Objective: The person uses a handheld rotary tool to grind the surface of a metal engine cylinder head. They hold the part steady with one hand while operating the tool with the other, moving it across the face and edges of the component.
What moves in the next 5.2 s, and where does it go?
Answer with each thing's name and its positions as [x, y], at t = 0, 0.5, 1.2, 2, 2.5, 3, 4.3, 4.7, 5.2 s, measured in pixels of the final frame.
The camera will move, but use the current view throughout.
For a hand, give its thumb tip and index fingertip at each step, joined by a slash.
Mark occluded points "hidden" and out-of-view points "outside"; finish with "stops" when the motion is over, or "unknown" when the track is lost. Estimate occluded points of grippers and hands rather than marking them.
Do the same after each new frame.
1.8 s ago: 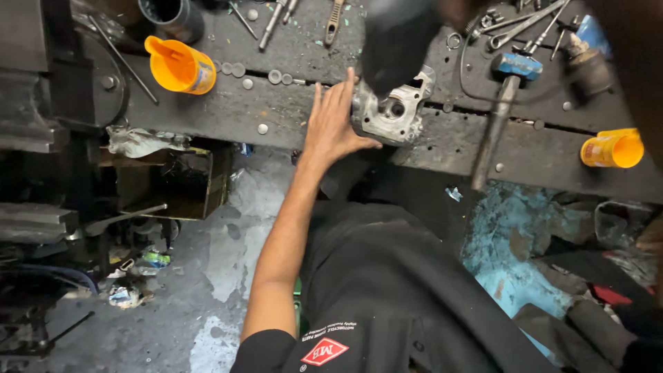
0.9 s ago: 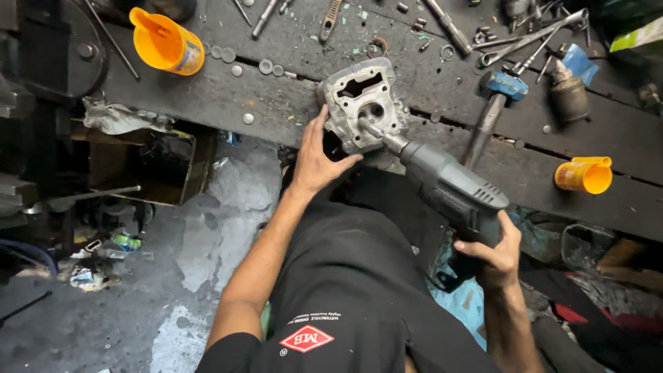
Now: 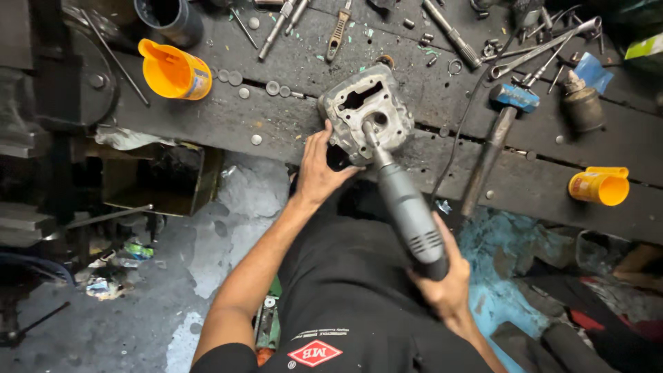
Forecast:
gray corded power drill: [409, 212] [503, 221] [549, 190] [603, 203] [451, 184] [416, 190] [419, 185] [431, 206] [415, 195]
metal engine cylinder head: [366, 115] [388, 129] [371, 124] [373, 136] [349, 90] [351, 88] [352, 89] [357, 91] [360, 93]
left hand: [363, 169]/[328, 124] [368, 147]/[365, 134] [340, 88]/[326, 64] [355, 113]/[348, 108] [346, 61]/[332, 68] [350, 59]/[333, 64] [349, 59]/[333, 65] [354, 65]/[339, 67] [362, 68]/[340, 75]
right hand: [416, 266]/[439, 219] [490, 277]/[506, 243] [516, 249]/[532, 231] [531, 255]/[532, 234] [448, 241]/[461, 201] [423, 236]/[438, 183] [417, 236]/[429, 197] [423, 250]/[446, 202] [415, 244]/[431, 196]

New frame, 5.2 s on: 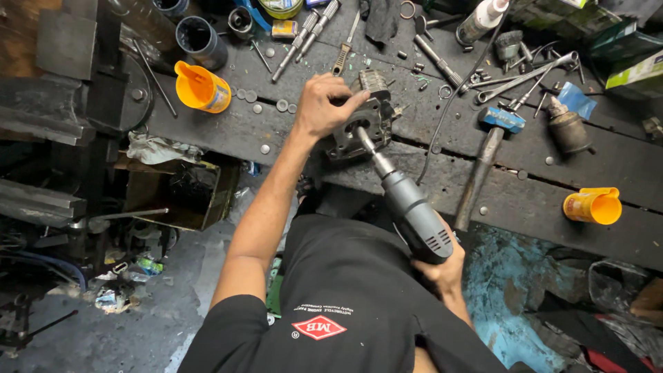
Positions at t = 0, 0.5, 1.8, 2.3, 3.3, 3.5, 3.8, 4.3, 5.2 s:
gray corded power drill: [416, 214] [419, 213] [390, 230] [414, 235] stops
metal engine cylinder head: [364, 118] [373, 122] [371, 124] [377, 124] [377, 129] stops
left hand: [365, 97]/[347, 104] [378, 118]/[359, 118] [379, 121]/[361, 119] [380, 122]/[356, 123] [380, 133]/[364, 129] [380, 132]/[364, 129] [379, 129]/[360, 128] [379, 129]/[363, 127] [378, 135]/[362, 131]
right hand: [417, 262]/[432, 216] [420, 264]/[428, 229] [406, 269]/[410, 225] [420, 271]/[435, 233] [414, 266]/[431, 227] [413, 267]/[432, 228] [415, 270]/[432, 230] [412, 275]/[422, 228] [413, 269]/[433, 231]

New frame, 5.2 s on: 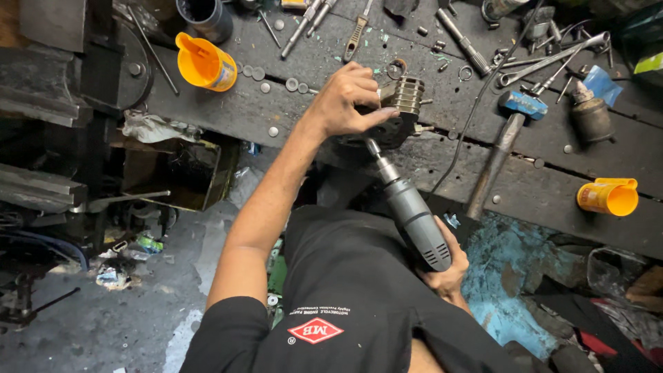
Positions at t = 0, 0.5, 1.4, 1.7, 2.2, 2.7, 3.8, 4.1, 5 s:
gray corded power drill: [416, 221] [417, 220] [415, 223] [413, 221] [419, 215] [417, 217] [417, 214] [416, 213] [437, 218]
metal engine cylinder head: [391, 114] [389, 113] [389, 110] [387, 108] [386, 102] [388, 103] [396, 94] [395, 92] [371, 134]
left hand: [391, 117]/[374, 112] [390, 115]/[373, 111] [390, 108]/[371, 105] [393, 105]/[367, 102] [396, 88]/[372, 89] [399, 88]/[374, 90] [400, 89]/[378, 98] [399, 85]/[379, 94] [406, 217]/[395, 181]
right hand: [417, 255]/[440, 218] [419, 258]/[437, 215] [406, 254]/[435, 214] [406, 252]/[436, 213] [409, 250]/[438, 211] [414, 252]/[438, 212] [415, 252]/[440, 210] [412, 252]/[442, 215] [431, 258]/[449, 215]

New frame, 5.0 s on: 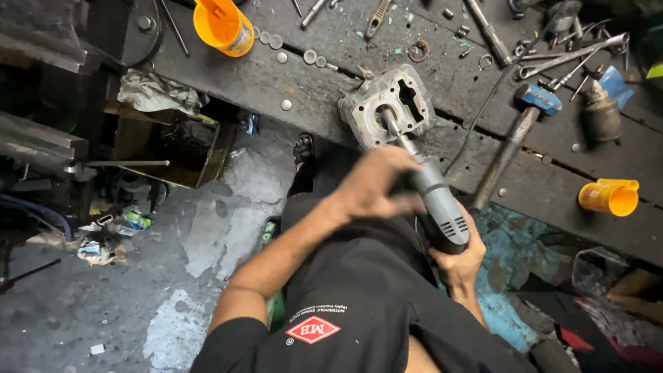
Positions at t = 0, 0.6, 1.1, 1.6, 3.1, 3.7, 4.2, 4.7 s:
gray corded power drill: [439, 204] [438, 203] [435, 207] [437, 206] [465, 202] [473, 202] [489, 179] [496, 169]
left hand: [412, 199]/[404, 162] [428, 238]/[444, 182] [432, 239]/[444, 183] [433, 234]/[443, 181] [423, 182]/[445, 118] [488, 229]/[485, 183] [506, 207]/[489, 165] [515, 194]/[499, 151]
right hand: [430, 244]/[451, 202] [435, 244]/[449, 203] [438, 253]/[450, 213] [434, 258]/[446, 220] [458, 247]/[486, 211] [471, 249]/[490, 202] [499, 218]/[503, 172] [508, 220]/[510, 166]

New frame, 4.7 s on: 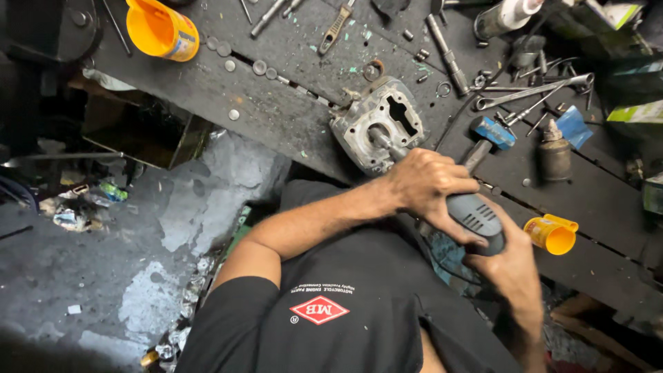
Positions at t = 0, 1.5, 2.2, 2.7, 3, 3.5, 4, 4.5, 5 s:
left hand: [474, 241]/[463, 191] [475, 230]/[463, 180] [474, 230]/[463, 179] [472, 233]/[463, 180] [472, 229]/[462, 177] [470, 232]/[460, 180] stops

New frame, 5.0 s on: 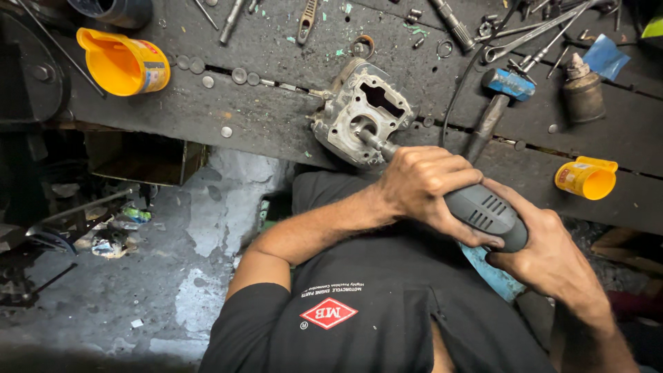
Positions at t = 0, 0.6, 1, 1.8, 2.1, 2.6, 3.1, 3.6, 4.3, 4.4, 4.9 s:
left hand: [488, 242]/[470, 178] [487, 247]/[469, 182] [483, 248]/[469, 184] [479, 246]/[469, 182] [478, 248]/[468, 184] [477, 249]/[465, 183] [482, 250]/[468, 185] [470, 244]/[462, 178] [476, 245]/[465, 180] stops

